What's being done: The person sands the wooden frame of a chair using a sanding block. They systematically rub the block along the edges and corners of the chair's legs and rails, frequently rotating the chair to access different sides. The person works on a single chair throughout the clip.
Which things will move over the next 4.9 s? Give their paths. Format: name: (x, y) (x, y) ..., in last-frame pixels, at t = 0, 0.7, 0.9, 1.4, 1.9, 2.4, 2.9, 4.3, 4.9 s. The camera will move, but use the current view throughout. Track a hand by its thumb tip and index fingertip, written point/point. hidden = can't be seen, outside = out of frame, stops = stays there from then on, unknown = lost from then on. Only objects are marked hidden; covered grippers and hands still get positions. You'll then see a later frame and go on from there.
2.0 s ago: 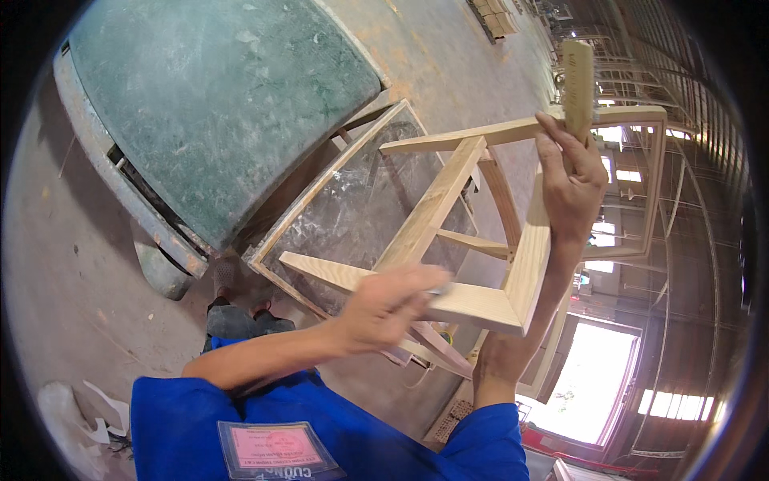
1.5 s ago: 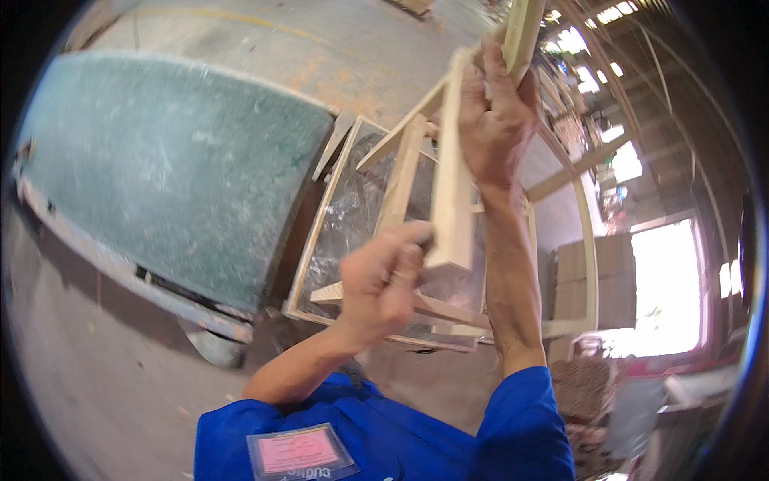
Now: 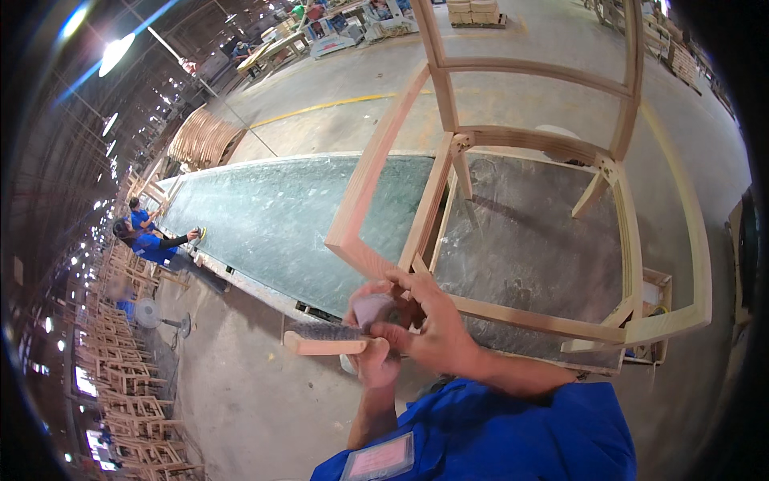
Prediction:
wooden armchair frame: (529, 139) (529, 139) (512, 140) (515, 141) (523, 146) (525, 146) (515, 145) (510, 138) (508, 138)
wooden-handled wire brush: (334, 344) (214, 245) (363, 139) (395, 139) (393, 134) (387, 131) (381, 134) (389, 133) (374, 127)
round purple-gray sandpaper disc: (376, 313) (416, 232) (368, 241) (383, 273) (359, 256) (390, 218) (379, 203) (384, 200) (380, 189)
left hand: (378, 343)/(372, 287) (271, 218)/(264, 190) (370, 151)/(358, 133) (390, 151)/(386, 136) (391, 151)/(386, 132) (391, 149)/(382, 134) (388, 151)/(380, 133) (387, 150)/(382, 135) (378, 146)/(370, 135)
right hand: (380, 323)/(385, 283) (417, 248)/(406, 225) (376, 262)/(367, 236) (390, 287)/(378, 253) (378, 275)/(368, 245) (392, 225)/(382, 223) (389, 199)/(373, 197) (389, 189)/(376, 189) (386, 178)/(372, 182)

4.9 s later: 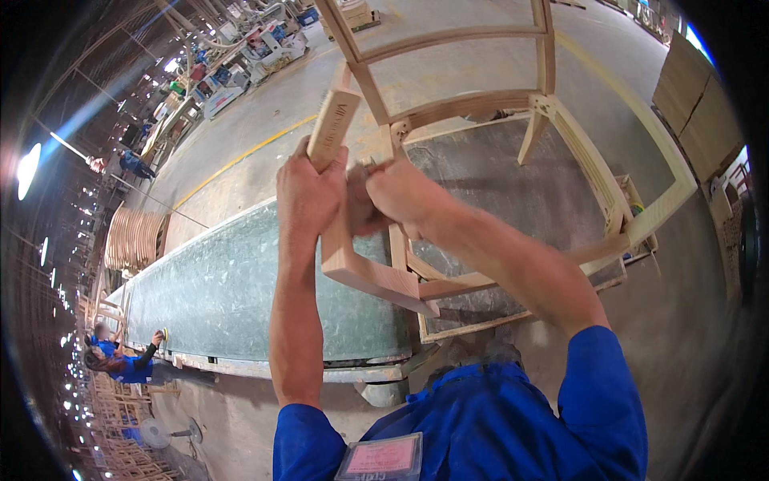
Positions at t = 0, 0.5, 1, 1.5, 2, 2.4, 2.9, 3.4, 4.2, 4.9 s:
wooden armchair frame: (466, 105) (467, 105) (458, 106) (455, 106) (432, 119) (440, 120) (474, 105) (474, 105) (486, 100) (545, 96)
wooden-handled wire brush: (330, 132) (315, 137) (321, 284) (358, 293) (349, 298) (342, 288) (300, 252) (235, 206) (466, 301) (558, 324)
round purple-gray sandpaper disc: (358, 198) (356, 205) (342, 232) (332, 255) (343, 268) (339, 158) (432, 221) (368, 223) (526, 275) (600, 283)
left hand: (343, 151)/(327, 144) (337, 140)/(320, 144) (327, 269)/(347, 247) (368, 279)/(379, 257) (367, 284)/(382, 259) (378, 266)/(386, 241) (294, 237)/(325, 212) (271, 186)/(279, 164) (532, 277)/(526, 278) (604, 280)/(601, 290)
right hand: (361, 184)/(346, 194) (362, 196)/(346, 202) (368, 252)/(326, 235) (372, 283)/(342, 275) (349, 237)/(338, 247) (369, 153)/(346, 153) (433, 201)/(421, 201) (365, 180)/(354, 186) (652, 159)/(651, 146) (645, 110)/(622, 117)

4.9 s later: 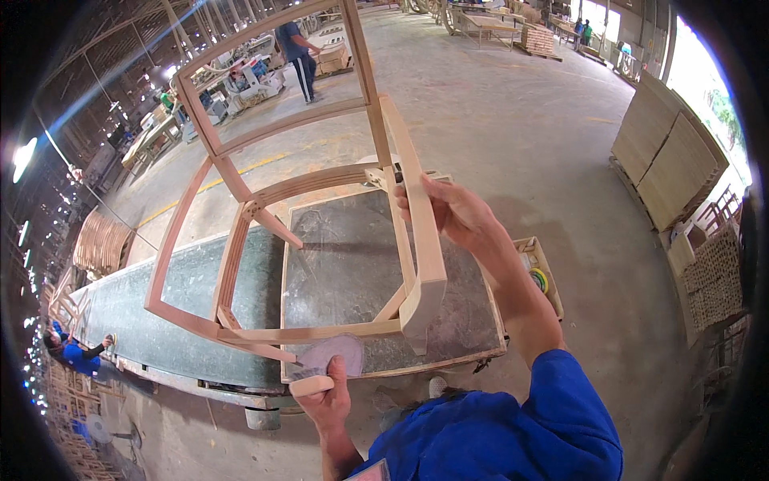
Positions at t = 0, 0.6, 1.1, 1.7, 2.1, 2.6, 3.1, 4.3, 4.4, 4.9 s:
wooden armchair frame: (312, 182) (313, 180) (300, 186) (286, 193) (320, 186) (342, 172) (308, 176) (275, 176) (250, 192) (283, 175)
wooden-handled wire brush: (314, 385) (292, 264) (370, 187) (369, 167) (515, 113) (506, 299) (521, 306) stops
round purple-gray sandpaper disc: (330, 358) (343, 259) (360, 240) (381, 215) (395, 199) (382, 227) (397, 224) (425, 164) (367, 141) (443, 193)
left hand: (335, 357)/(333, 365) (338, 268)/(341, 272) (420, 186)/(430, 195) (412, 195)/(420, 201) (377, 176)/(404, 190) (382, 210)/(404, 213) (401, 209)/(418, 211) (423, 166)/(446, 174) (398, 140)/(419, 146) (435, 188)/(460, 202)
right hand: (424, 171)/(402, 186) (436, 199)/(419, 214) (429, 156)/(423, 139) (398, 164)/(392, 159) (524, 87)/(506, 87) (507, 310)/(507, 289) (413, 120)/(408, 108) (419, 124)/(416, 112) (403, 123)/(402, 115) (429, 117)/(432, 112)

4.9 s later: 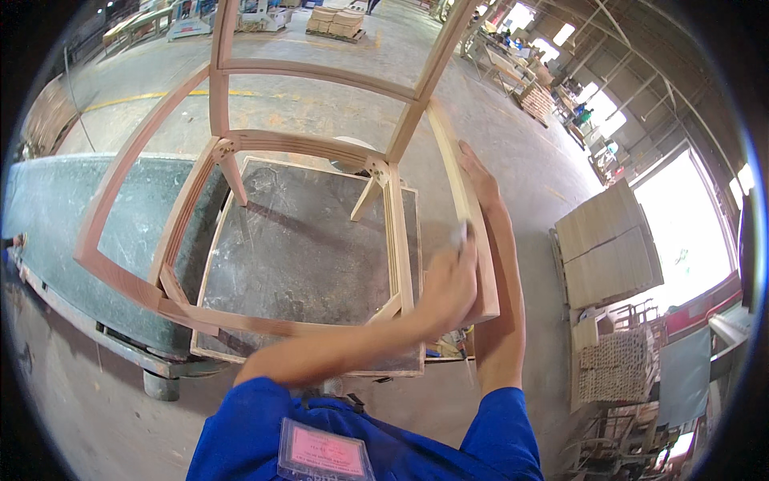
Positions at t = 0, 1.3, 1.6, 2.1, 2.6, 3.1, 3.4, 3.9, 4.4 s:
wooden armchair frame: (303, 144) (398, 161) (376, 163) (406, 168) (404, 177) (388, 177) (371, 181) (340, 180) (307, 192)
round purple-gray sandpaper disc: (461, 236) (460, 200) (429, 154) (406, 228) (383, 299) (402, 308) (449, 313) (432, 326) (435, 302)
left hand: (460, 231)/(470, 249) (452, 222)/(446, 220) (432, 164)/(427, 168) (449, 282)/(454, 263) (390, 331)/(409, 308) (419, 326)/(434, 303) (453, 326)/(455, 298) (446, 331)/(446, 311) (448, 327)/(445, 301)
right hand: (455, 147)/(450, 139) (436, 260)/(395, 274) (426, 265)/(389, 293) (420, 258)/(386, 287) (411, 249)/(392, 277) (414, 248)/(388, 266) (418, 261)/(389, 267) (411, 266)/(377, 258) (425, 251)/(381, 252)

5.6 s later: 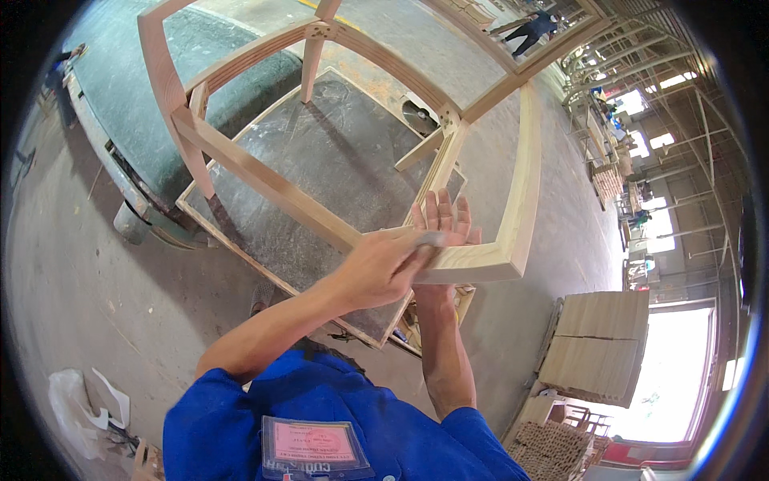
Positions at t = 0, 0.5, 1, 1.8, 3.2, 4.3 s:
wooden armchair frame: (394, 65) (451, 80) (494, 115) (507, 127) (421, 54) (389, 54)
round purple-gray sandpaper disc: (428, 240) (439, 259) (422, 257) (365, 272) (446, 324) (160, 111)
left hand: (437, 258)/(454, 237) (459, 242)/(462, 212) (449, 265)/(455, 188) (404, 277)/(383, 256) (428, 301)/(443, 251) (132, 114)/(139, 107)
right hand: (479, 226)/(464, 196) (470, 219)/(437, 188) (468, 201)/(409, 174) (473, 269)/(446, 239) (443, 325)/(441, 295) (207, 160)/(239, 130)

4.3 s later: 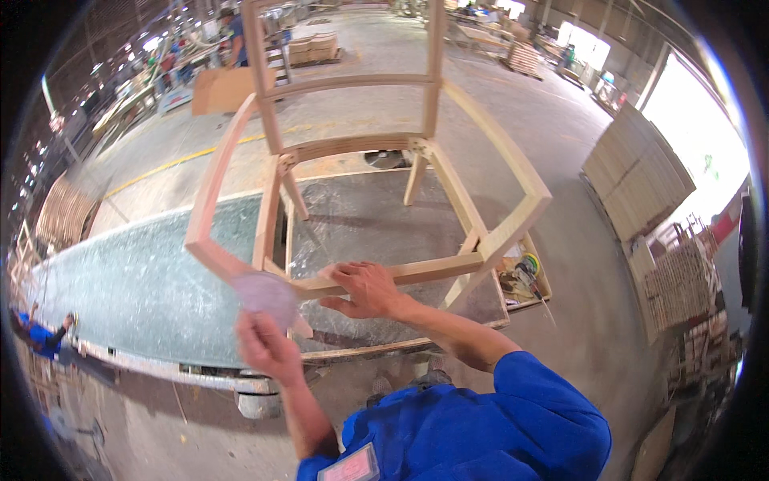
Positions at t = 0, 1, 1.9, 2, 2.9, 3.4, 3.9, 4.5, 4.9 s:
wooden armchair frame: (354, 143) (362, 143) (362, 143) (362, 143) (362, 143) (365, 140) (349, 139) (333, 152) (337, 150)
wooden-handled wire brush: (514, 284) (514, 284) (525, 286) (532, 280) (519, 266) (410, 282) (552, 200) (511, 180) (530, 200)
round purple-gray sandpaper disc: (266, 301) (515, 301) (508, 289) (508, 289) hidden hidden hidden hidden hidden
left hand: (253, 317)/(248, 310) (394, 348)/(386, 340) (456, 335)/(441, 331) (457, 331)/(443, 328) (533, 255)/(468, 225) (415, 296)/(386, 282) (548, 227)/(542, 181) (504, 211)/(514, 176) (510, 213)/(530, 188)
right hand: (327, 303)/(325, 269) (522, 299)/(520, 300) (527, 292)/(528, 294) (536, 289)/(539, 292) (547, 248)/(531, 237) (524, 178)/(508, 138) (463, 93)/(453, 98) (465, 95)/(441, 99) (463, 97)/(441, 99)

